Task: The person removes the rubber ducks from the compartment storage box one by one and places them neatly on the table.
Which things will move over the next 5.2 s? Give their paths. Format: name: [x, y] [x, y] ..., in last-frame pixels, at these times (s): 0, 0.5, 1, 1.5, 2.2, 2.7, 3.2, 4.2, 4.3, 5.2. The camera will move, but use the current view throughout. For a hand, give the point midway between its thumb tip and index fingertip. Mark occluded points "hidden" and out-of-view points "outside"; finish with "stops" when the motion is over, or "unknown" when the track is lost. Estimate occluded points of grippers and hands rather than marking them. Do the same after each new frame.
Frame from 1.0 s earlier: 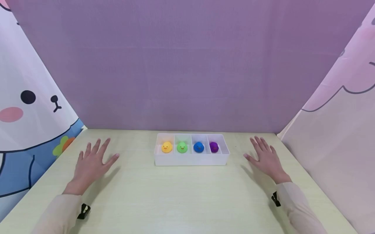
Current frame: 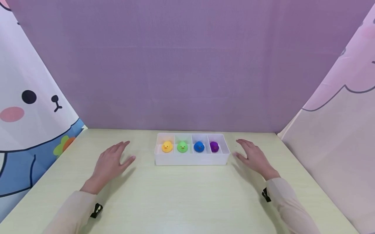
purple rubber duck: [214, 148] [214, 148] [214, 148] [214, 148] [214, 148] [214, 148] [214, 147] [216, 144] [216, 142] [220, 134]
left hand: [130, 151] [141, 149] [149, 148] [156, 147] [162, 148] stops
right hand: [235, 147] [229, 144] [223, 141] [218, 141] [215, 144] [214, 146] [213, 147] [214, 144] [215, 143] [219, 135]

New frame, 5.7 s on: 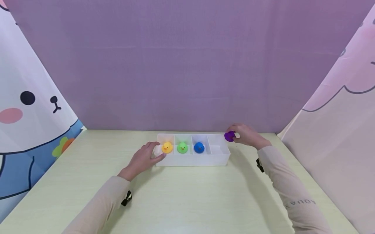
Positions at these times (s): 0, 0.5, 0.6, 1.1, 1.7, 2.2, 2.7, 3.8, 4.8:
purple rubber duck: [230, 136] [235, 142] [236, 144] [235, 151] stops
right hand: [229, 137] [235, 143] [235, 144] [233, 153] [234, 155] [234, 153] [234, 146] [212, 143] [198, 146]

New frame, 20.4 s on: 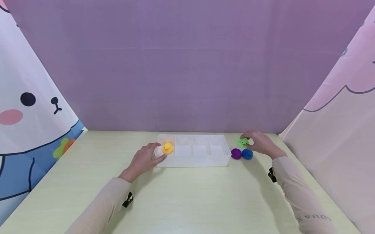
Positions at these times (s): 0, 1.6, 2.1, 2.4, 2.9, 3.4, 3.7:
green rubber duck: [243, 143] [259, 155] stops
right hand: [243, 144] [260, 155] [260, 155] [260, 154] [260, 152] [253, 150] [246, 150]

